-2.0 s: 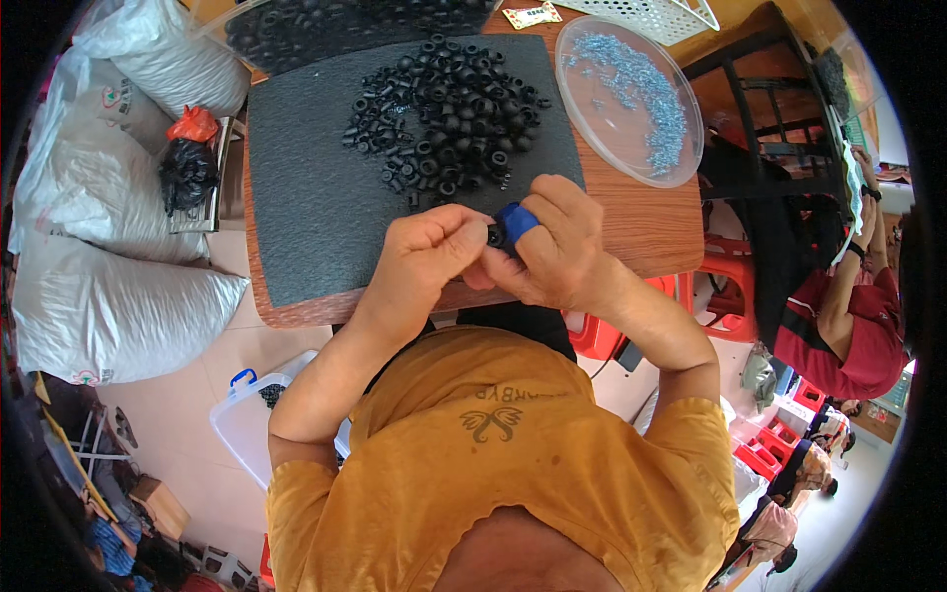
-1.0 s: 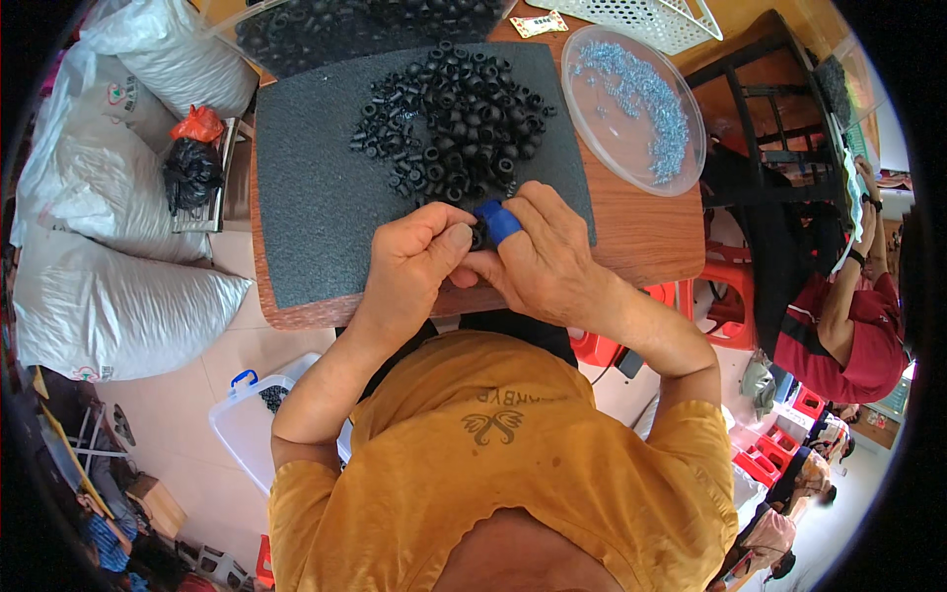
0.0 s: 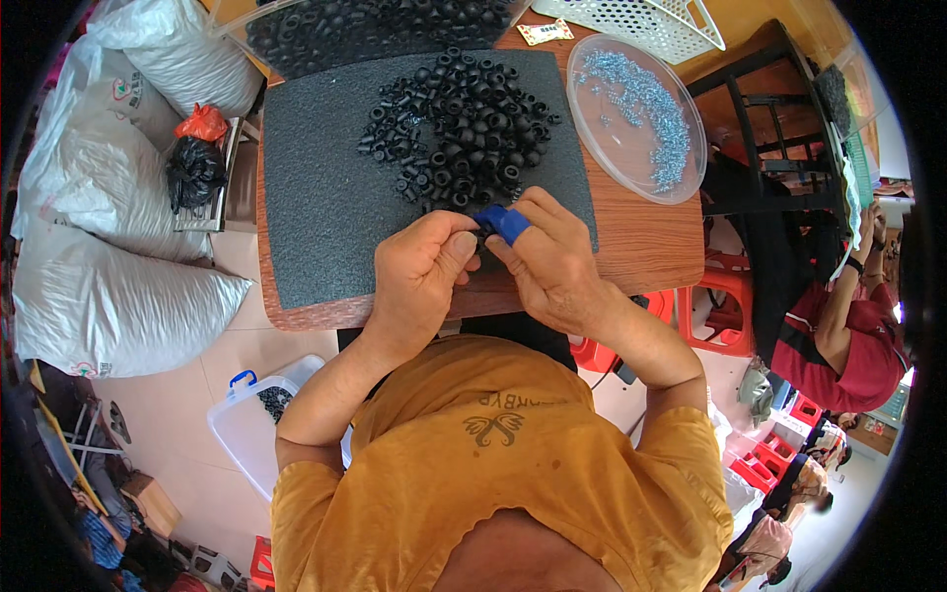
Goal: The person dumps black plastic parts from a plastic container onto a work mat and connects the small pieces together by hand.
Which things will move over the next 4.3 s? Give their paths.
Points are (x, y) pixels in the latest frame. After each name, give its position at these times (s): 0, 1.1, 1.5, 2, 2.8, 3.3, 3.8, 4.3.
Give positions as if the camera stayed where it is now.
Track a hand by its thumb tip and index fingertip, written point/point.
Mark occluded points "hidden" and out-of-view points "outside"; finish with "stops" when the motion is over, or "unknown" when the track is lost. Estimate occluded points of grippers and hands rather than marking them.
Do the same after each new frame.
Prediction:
left hand: (471, 235)/(475, 232) (470, 231)/(478, 221) (467, 231)/(475, 217) (460, 227)/(471, 209) (471, 237)/(474, 213) (471, 241)/(472, 218) stops
right hand: (495, 242)/(511, 245) (490, 225)/(493, 212) (492, 230)/(494, 209) (493, 228)/(496, 215) (492, 221)/(497, 211) (489, 233)/(492, 220) stops

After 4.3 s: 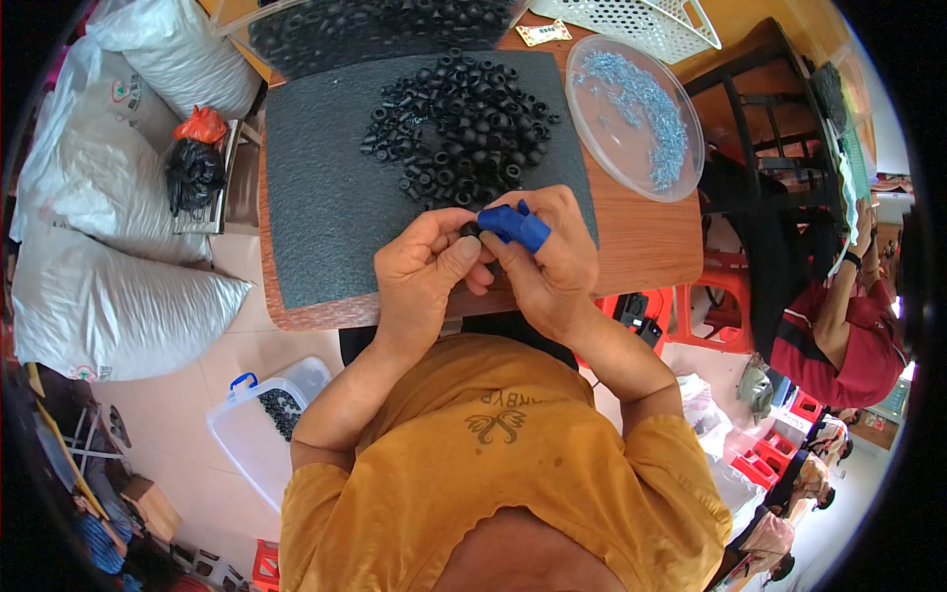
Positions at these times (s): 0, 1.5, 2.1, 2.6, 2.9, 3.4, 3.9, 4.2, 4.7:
round black plastic cap: (471, 231) hidden (474, 259) (523, 173) outside hidden hidden hidden hidden
left hand: (473, 237)/(480, 219) (461, 239)/(470, 245) (460, 255)/(481, 260) (395, 228)/(408, 219) (351, 181)/(347, 162) (386, 187)/(382, 161) (442, 185)/(452, 166) (441, 172)/(446, 156) (424, 212)/(427, 195)
right hand: (497, 233)/(499, 219) (474, 264)/(506, 259) (482, 273)/(514, 269) (513, 175)/(561, 188) outside (593, 33)/(618, 38) (558, 168)/(571, 163) (537, 191)/(554, 187) (465, 238)/(482, 215)

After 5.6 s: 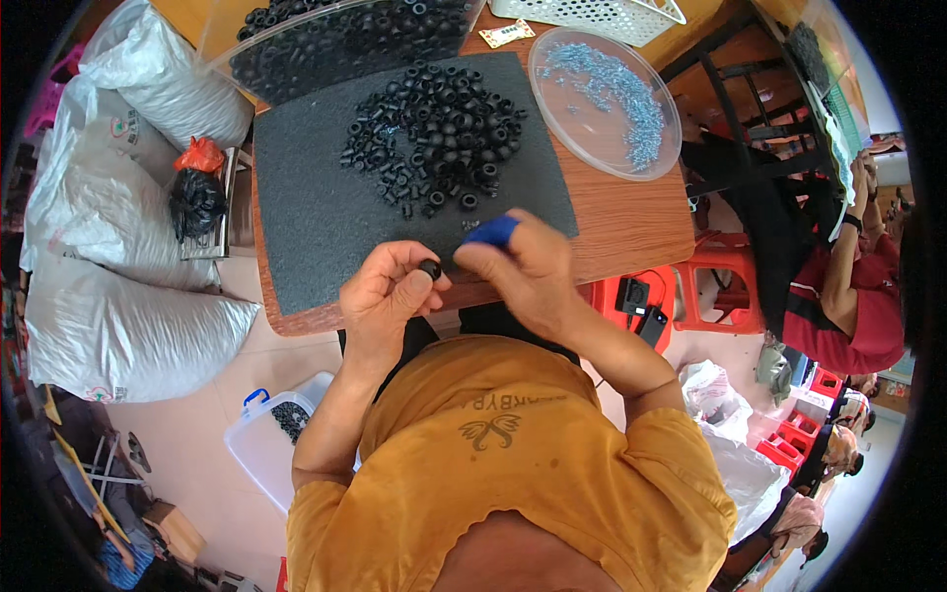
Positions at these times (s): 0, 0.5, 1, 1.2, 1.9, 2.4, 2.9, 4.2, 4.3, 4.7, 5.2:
round black plastic cap: (429, 269) (423, 256) (426, 251) (429, 248) (444, 234) (442, 227) (439, 229) (415, 243) (400, 243) (385, 242) (388, 226)
small metal spring: hidden hidden hidden (499, 194) (452, 226) (446, 215) hidden hidden hidden hidden hidden
left hand: (424, 270)/(428, 256) (419, 254)/(423, 246) (421, 253)/(425, 242) (424, 246)/(429, 238) (436, 233)/(442, 222) (433, 226)/(440, 213) (431, 229)/(438, 215) (410, 244)/(416, 233) (397, 242)/(402, 234) (380, 244)/(385, 233) (385, 229)/(391, 218)
right hand: (470, 250)/(482, 246) (497, 193)/(517, 196) (507, 195)/(523, 197) (507, 197)/(524, 201) (465, 234)/(490, 233) (462, 222)/(465, 210) (461, 236)/(467, 228) (493, 208)/(508, 200) (486, 211)/(502, 205) (434, 241)/(441, 233) (428, 221)/(424, 201)

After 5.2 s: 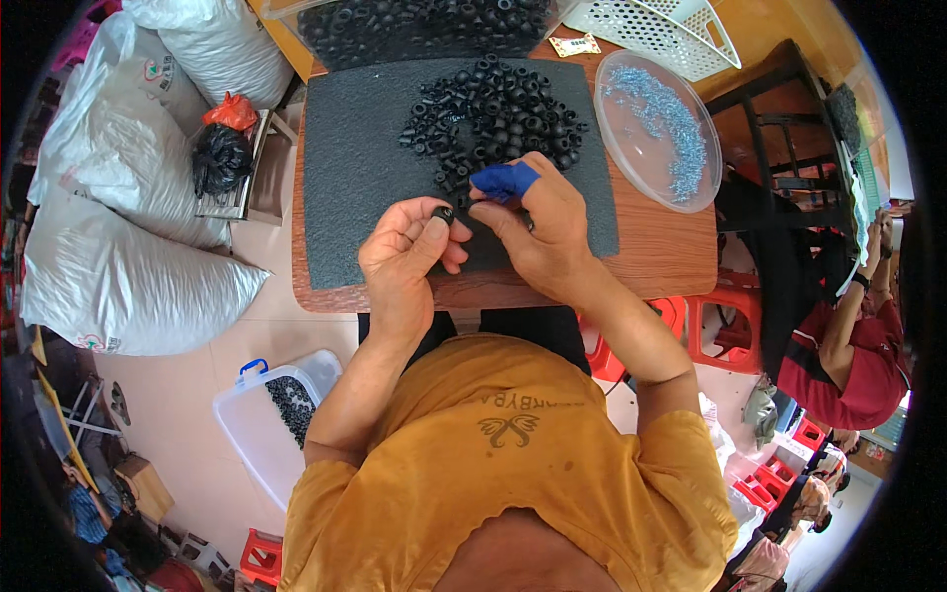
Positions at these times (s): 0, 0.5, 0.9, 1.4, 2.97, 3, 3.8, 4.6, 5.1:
round black plastic cap: (442, 215) (449, 205) (446, 207) (446, 205) (488, 222) (487, 222) (489, 223) (498, 220) (498, 219)
left hand: (440, 216)/(446, 206) (447, 207)/(450, 195) (448, 210)/(449, 200) (442, 210)/(446, 196) (487, 231)/(489, 206) (487, 231)/(489, 206) (494, 232)/(494, 211) (494, 223)/(504, 210) (489, 218)/(497, 217)
right hand: (484, 216)/(485, 195) (473, 223)/(474, 200) (468, 229)/(470, 204) (471, 245)/(483, 220) (510, 222)/(512, 215) (510, 223)/(512, 216) (511, 224)/(524, 227) (519, 221)/(513, 208) (506, 247)/(518, 217)

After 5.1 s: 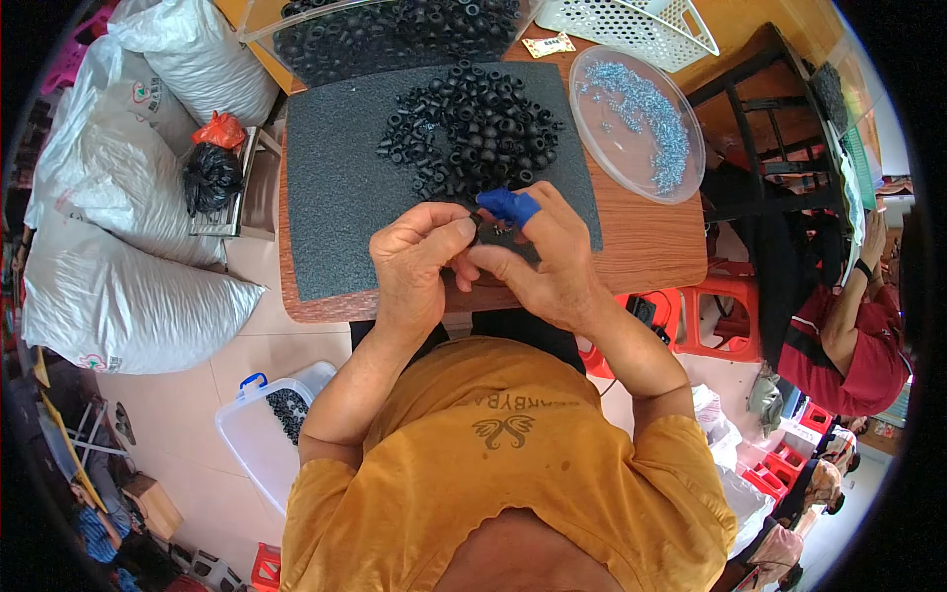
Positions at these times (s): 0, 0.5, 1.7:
round black plastic cap: (475, 222) hidden (487, 250)
left hand: (465, 222)/(474, 220) (472, 224)/(480, 227) (474, 239)/(493, 252)
right hand: (484, 250)/(494, 219) (480, 251)/(508, 246) (487, 261)/(518, 263)

